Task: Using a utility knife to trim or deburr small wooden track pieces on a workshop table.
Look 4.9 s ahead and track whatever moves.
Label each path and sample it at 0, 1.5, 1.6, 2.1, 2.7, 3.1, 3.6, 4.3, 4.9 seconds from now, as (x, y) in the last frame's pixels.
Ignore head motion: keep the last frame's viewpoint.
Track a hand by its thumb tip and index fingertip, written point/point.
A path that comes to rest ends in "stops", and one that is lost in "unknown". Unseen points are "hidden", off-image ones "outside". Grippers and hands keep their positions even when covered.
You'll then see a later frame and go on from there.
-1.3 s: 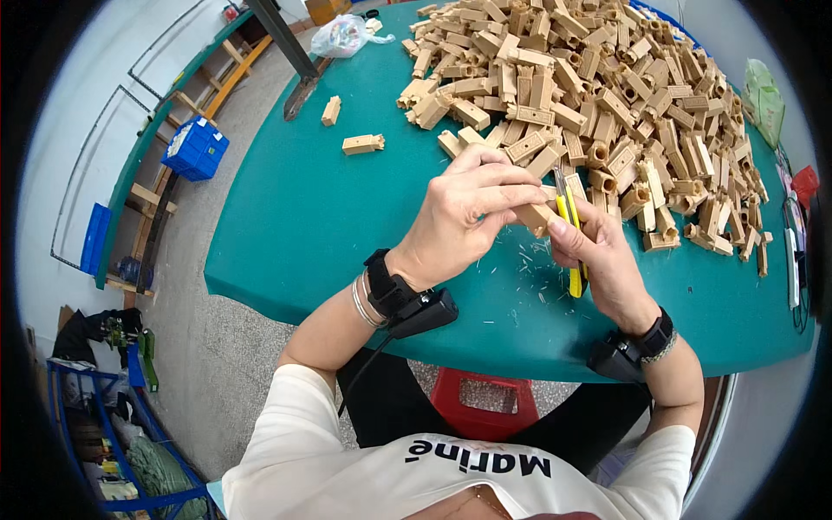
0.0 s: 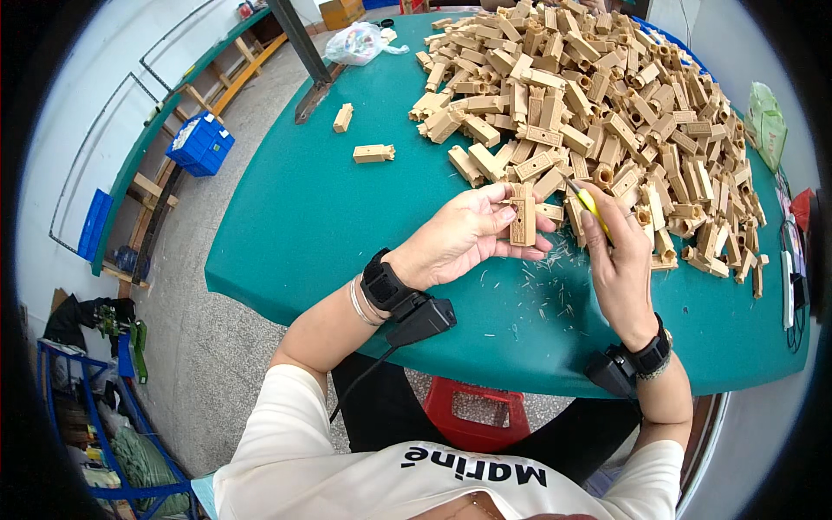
yellow utility knife: (589, 205) (564, 209) (564, 209) (565, 209) (565, 209) (564, 212) (597, 208) (567, 246) (621, 196)
wooden track piece: (523, 216) (521, 225) (522, 224) (521, 223) (519, 225) (520, 226) (530, 246) (542, 256) (535, 238)
left hand: (518, 205)/(539, 195) (519, 204)/(539, 214) (520, 205)/(540, 215) (518, 204)/(540, 215) (518, 205)/(537, 218) (517, 206)/(538, 218) (529, 220)/(543, 237) (548, 250)/(551, 243) (541, 225)/(548, 233)
right hand: (587, 215)/(584, 189) (586, 231)/(568, 188) (588, 230)/(568, 189) (588, 229)/(571, 188) (593, 232)/(572, 188) (589, 233)/(573, 197) (586, 212)/(587, 202) (565, 253)/(565, 234) (603, 194)/(606, 212)

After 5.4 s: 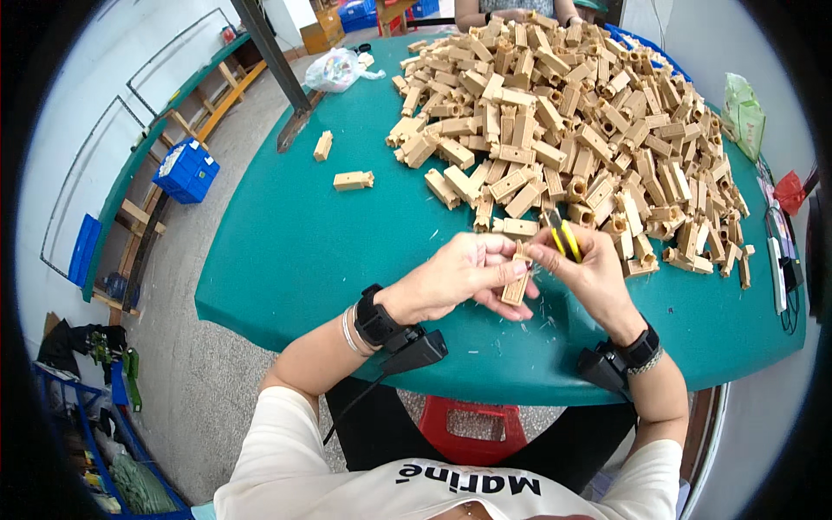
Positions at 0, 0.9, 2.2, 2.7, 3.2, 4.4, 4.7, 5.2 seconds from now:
yellow utility knife: (563, 237) (567, 250) (590, 227) (583, 229) (565, 230) (509, 298) (546, 234) (547, 239)
wooden track piece: (516, 277) (503, 281) hidden (365, 132) stops
wooden track piece: (462, 185) (462, 185) (462, 185) (446, 211) (466, 223) (480, 276) (496, 231) (462, 204)
wooden track piece: (442, 188) (442, 188) (442, 188) (449, 232) (429, 240) stops
left hand: (523, 263)/(535, 263) (506, 267)/(523, 278) (404, 178)/(387, 141) (455, 229)/(462, 218) (473, 219)/(482, 204) (489, 284)/(506, 269) (484, 222)/(499, 214) (444, 194)/(469, 187)
right hand: (533, 249)/(533, 246) (546, 254)/(546, 246) (567, 224)/(564, 226) (562, 227)/(563, 228) (557, 236)/(560, 220) (512, 307)/(509, 286) (542, 243)/(549, 236) (541, 249)/(550, 243)

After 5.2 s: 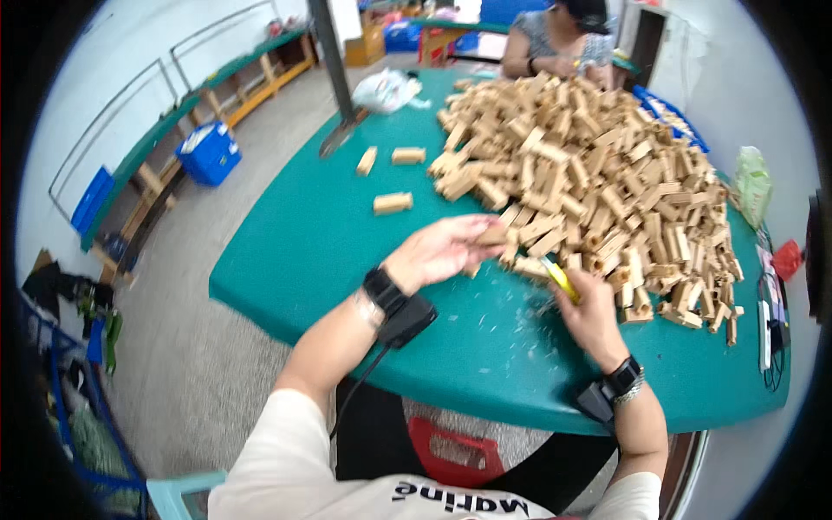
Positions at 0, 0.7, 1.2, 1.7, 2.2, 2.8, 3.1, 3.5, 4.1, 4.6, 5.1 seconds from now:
yellow utility knife: (560, 278) (551, 283) (543, 285) (547, 288) (551, 280) (556, 272) (565, 278) (560, 286) (551, 275) (545, 280) (545, 279)
wooden track piece: (494, 235) (495, 258) (497, 267) (504, 268) (507, 252) (508, 249) (527, 279) (528, 301) (508, 256) stops
left hand: (477, 224)/(499, 222) (493, 245)/(505, 236) (492, 261)/(504, 246) (502, 261)/(511, 253) (501, 235)/(513, 242) (493, 235)/(509, 240) (513, 257)/(535, 272) (521, 321)/(539, 304) (505, 272)/(516, 250) (509, 274)/(520, 257) (508, 280)/(520, 261)
right hand: (554, 286)/(562, 283) (542, 291)/(550, 277) (537, 299)/(548, 281) (542, 300)/(550, 283) (546, 291)/(556, 277) (552, 283)/(555, 276) (548, 280)/(543, 273) (547, 290)/(540, 293) (555, 286)/(556, 268) (549, 292)/(551, 273) (548, 292)/(551, 271)

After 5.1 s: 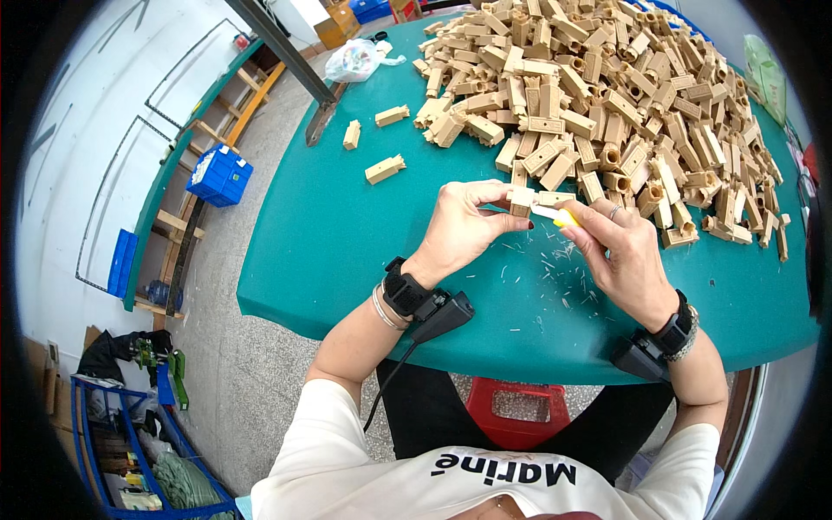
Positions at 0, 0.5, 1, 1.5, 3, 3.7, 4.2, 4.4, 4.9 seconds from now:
yellow utility knife: (562, 217) (563, 216) (565, 217) (567, 214) (569, 226) (566, 230) (566, 232) (541, 268) (570, 226)
right hand: (568, 231)/(567, 206) (570, 230)/(571, 207) (573, 229)/(571, 208) (573, 226)/(572, 203) (572, 217)/(574, 238) (570, 222)/(576, 240) (569, 224)/(577, 242) (548, 262)/(561, 271) (573, 219)/(584, 239)

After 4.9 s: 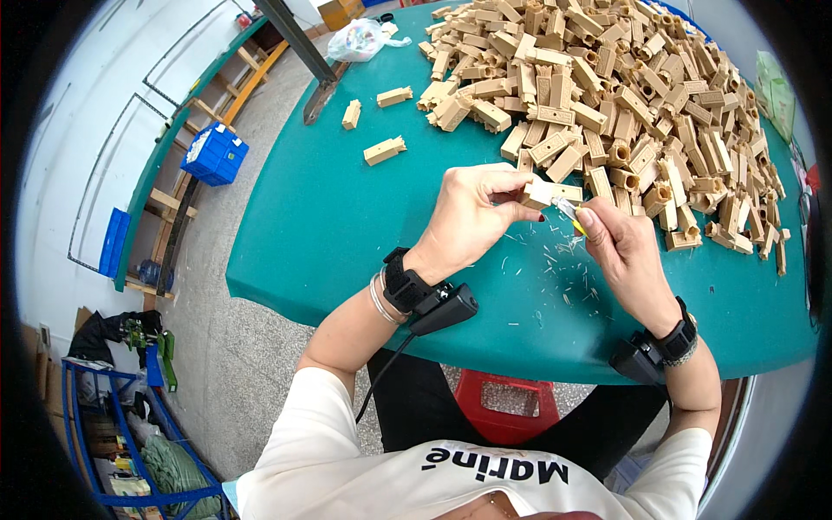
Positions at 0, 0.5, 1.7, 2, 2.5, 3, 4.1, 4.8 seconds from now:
yellow utility knife: (576, 221) hidden (572, 226) (536, 268) (587, 232) (591, 232) (569, 207) (570, 202)
wooden track piece: (537, 194) (538, 197) (540, 197) (533, 186) (549, 239) (552, 249) (541, 198) (542, 198)
left hand: (534, 215)/(545, 188) (533, 217)/(544, 191) (533, 216)/(544, 192) (532, 208)/(541, 183) (542, 249)/(563, 230) (544, 263)/(571, 243) (534, 218)/(545, 191) (537, 221)/(545, 187)

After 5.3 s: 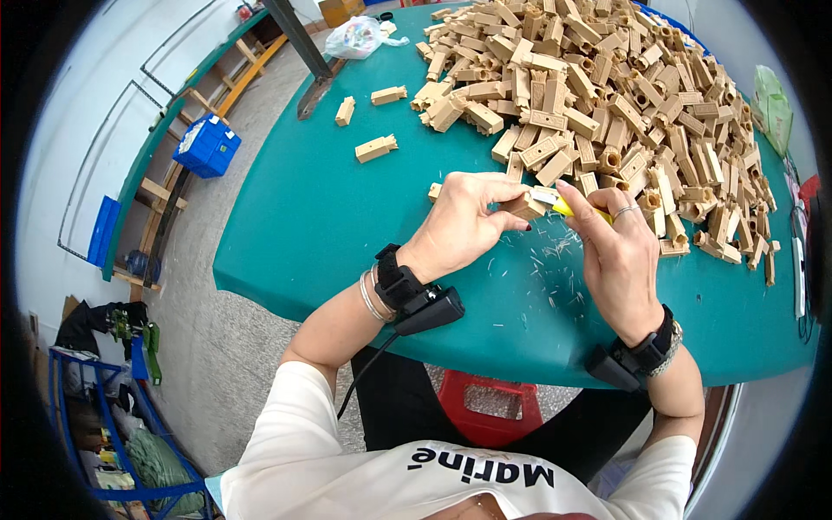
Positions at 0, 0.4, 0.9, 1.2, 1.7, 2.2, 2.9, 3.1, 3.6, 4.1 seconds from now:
yellow utility knife: (560, 204) (586, 185) (583, 215) (574, 215) (563, 221) stops
wooden track piece: (528, 204) (536, 225) (551, 249) (530, 210) (528, 210) (527, 212) (524, 199) (527, 206) stops
left hand: (519, 224)/(530, 195) (514, 232)/(544, 222) (524, 237)/(558, 227) (510, 215)/(541, 196) (511, 213)/(539, 194) (512, 215)/(541, 198) (499, 200)/(526, 185) (506, 200)/(532, 190) (511, 203)/(534, 193) (508, 206)/(538, 196)
right hand: (581, 222)/(565, 183) (597, 203)/(591, 177) (561, 218)/(562, 211) (581, 209)/(578, 230) (568, 220)/(578, 232) (567, 223)/(575, 233) (571, 226)/(578, 239) stops

